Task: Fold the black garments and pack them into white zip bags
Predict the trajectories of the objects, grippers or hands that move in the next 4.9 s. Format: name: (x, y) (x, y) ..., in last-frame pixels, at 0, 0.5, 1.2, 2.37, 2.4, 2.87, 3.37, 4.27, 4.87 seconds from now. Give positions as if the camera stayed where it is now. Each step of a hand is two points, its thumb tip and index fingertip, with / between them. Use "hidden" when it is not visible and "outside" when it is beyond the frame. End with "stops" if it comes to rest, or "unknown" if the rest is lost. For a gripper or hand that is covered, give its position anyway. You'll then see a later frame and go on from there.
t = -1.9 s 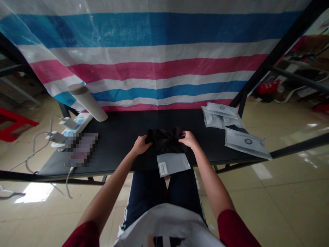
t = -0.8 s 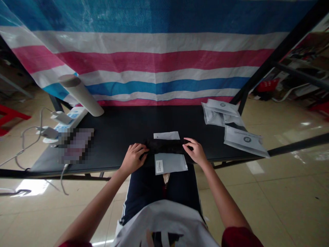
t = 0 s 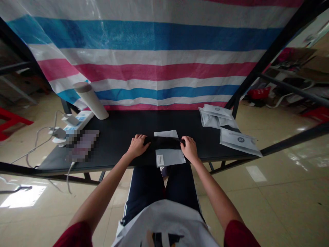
black garment: (166, 143) (169, 142) (164, 143) (166, 139) (166, 139) (165, 135) (166, 146) (167, 147) (196, 137)
white zip bag with label: (169, 150) (169, 150) (169, 150) (169, 150) (169, 150) (169, 150) (169, 150) (169, 150) (170, 139)
left hand: (149, 143)/(147, 139) (164, 159)/(160, 146) (166, 170)/(168, 154) (163, 143)/(161, 143) (163, 142)/(161, 143) (159, 140)/(165, 148) (161, 139)/(163, 145) (171, 152)/(167, 144) (183, 141)/(181, 144)
right hand: (182, 143)/(180, 141) (177, 123)/(177, 118) (169, 156)/(166, 147) (166, 154)/(163, 145) (166, 154)/(163, 144) (169, 145)/(166, 138) (167, 153)/(163, 146) (169, 152)/(168, 150) (195, 138)/(195, 136)

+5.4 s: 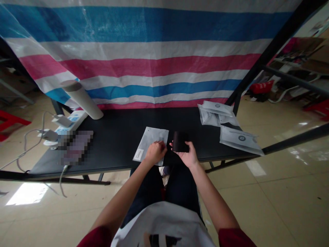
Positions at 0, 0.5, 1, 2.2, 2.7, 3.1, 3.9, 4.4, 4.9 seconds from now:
black garment: (180, 141) (173, 143) (168, 146) hidden hidden hidden hidden hidden hidden
white zip bag with label: (152, 145) (152, 145) (152, 142) (160, 145) (159, 145) (159, 152) (167, 152) (217, 122) (210, 132)
left hand: (167, 149)/(165, 150) (164, 147)/(164, 148) (160, 140)/(159, 144) (172, 165)/(171, 154) (170, 161)/(170, 161) (174, 170)/(176, 170) (171, 170)/(171, 170) (139, 141)/(137, 137) (140, 143)/(138, 136)
right hand: (185, 141)/(176, 141) (177, 142)/(171, 142) (173, 145)/(171, 143) (175, 146)/(175, 149) (171, 157)/(176, 158) (171, 152)/(176, 151) (173, 147)/(176, 153) (222, 129)/(221, 129) unknown

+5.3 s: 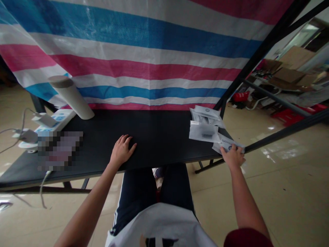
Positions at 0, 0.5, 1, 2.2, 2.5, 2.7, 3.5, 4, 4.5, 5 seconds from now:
white zip bag with round logo: (228, 144) (227, 153) (242, 149) (158, 169) (157, 165) (161, 167) (154, 170) (153, 152) (156, 141) (155, 143)
left hand: (136, 144)/(132, 137) (136, 144)/(132, 137) (136, 144)/(132, 137) (135, 145)/(132, 136) (145, 137)/(145, 133) (164, 134)/(165, 130) (161, 138)/(160, 138) (156, 126)/(155, 126) (157, 134)/(154, 126) (156, 143)/(152, 132)
right hand: (222, 147)/(233, 145) (220, 161)/(232, 149) (243, 158)/(247, 156) (168, 149)/(159, 141) (169, 146)/(166, 134) (167, 143)/(165, 131) (164, 139)/(162, 141) (163, 156)/(160, 163) (166, 149)/(163, 145) (155, 143)/(157, 142)

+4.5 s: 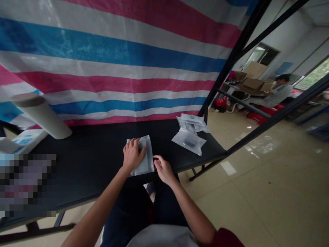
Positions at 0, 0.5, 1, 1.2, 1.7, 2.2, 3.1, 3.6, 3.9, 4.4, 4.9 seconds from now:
white zip bag with round logo: (141, 156) (139, 160) (139, 161) (141, 160) (139, 164) (139, 164) (139, 164) (139, 164) (139, 164) (139, 164) hidden
black garment: hidden hidden (164, 154) (159, 152) (146, 159) (142, 156) (147, 153) (149, 163) (137, 162) (139, 161) (137, 154)
left hand: (145, 147)/(140, 138) (143, 157)/(138, 145) (148, 161)/(143, 150) (145, 156)/(141, 149) (130, 161)/(124, 146) (122, 162)/(127, 150) (139, 159)/(139, 157) (150, 165)/(149, 162) (92, 159)/(85, 159) (138, 171)/(131, 154) (132, 169)/(127, 144)
right hand: (154, 161)/(152, 158) (143, 157)/(145, 155) (166, 152)/(169, 153) (164, 149)/(167, 152) (162, 151)/(168, 152) (161, 156)/(162, 152) (168, 162)/(166, 162) (162, 162)/(164, 166) (162, 161)/(162, 158) (146, 178)/(152, 150) (142, 162)/(150, 141)

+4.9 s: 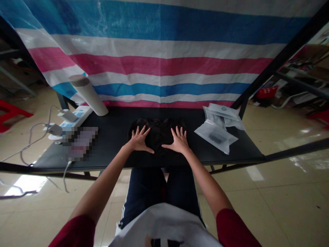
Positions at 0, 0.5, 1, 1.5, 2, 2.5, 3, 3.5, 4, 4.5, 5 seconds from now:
black garment: (158, 139) (159, 137) (158, 135) (164, 137) (164, 136) (161, 135) (159, 136) (167, 139) (167, 137) (170, 138) (163, 148)
left hand: (153, 151)/(150, 128) (155, 137)/(150, 125) (146, 131)/(142, 127) (144, 132)/(140, 128) (141, 130)/(138, 127) (133, 131)/(128, 131) (130, 129)/(128, 129) (155, 115)/(155, 116) (157, 130)/(156, 121) (161, 141)/(159, 128) (148, 172)/(152, 159)
right hand: (162, 147)/(172, 128) (162, 141)/(172, 125) (166, 135)/(172, 126) (191, 134)/(188, 132) (187, 137)/(189, 129) unknown

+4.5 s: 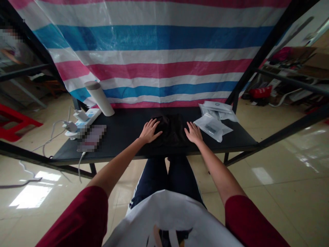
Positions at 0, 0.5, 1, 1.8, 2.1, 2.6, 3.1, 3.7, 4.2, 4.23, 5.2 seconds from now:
black garment: (170, 131) (164, 138) (164, 134) (164, 130) (164, 131) (166, 133) (166, 132) (167, 138) (168, 138) (168, 138) (166, 134)
left hand: (162, 133)/(159, 122) (151, 159)/(155, 148) (149, 149)/(153, 146) (149, 134)/(147, 134) (145, 126)/(144, 130) (151, 133)/(152, 130) (155, 135)/(153, 129) (148, 139)/(151, 139) (151, 137)/(154, 139) (150, 138)/(154, 140) (159, 133)/(159, 129)
right hand: (186, 129)/(188, 122) (182, 161)/(177, 146) (185, 143)/(181, 143) (182, 133)/(183, 134) (182, 129)/(185, 127) (180, 132)/(181, 131) (181, 131)/(182, 131) (187, 135)/(185, 137) (189, 135)/(185, 138) (190, 136)/(185, 138) (176, 135)/(174, 132)

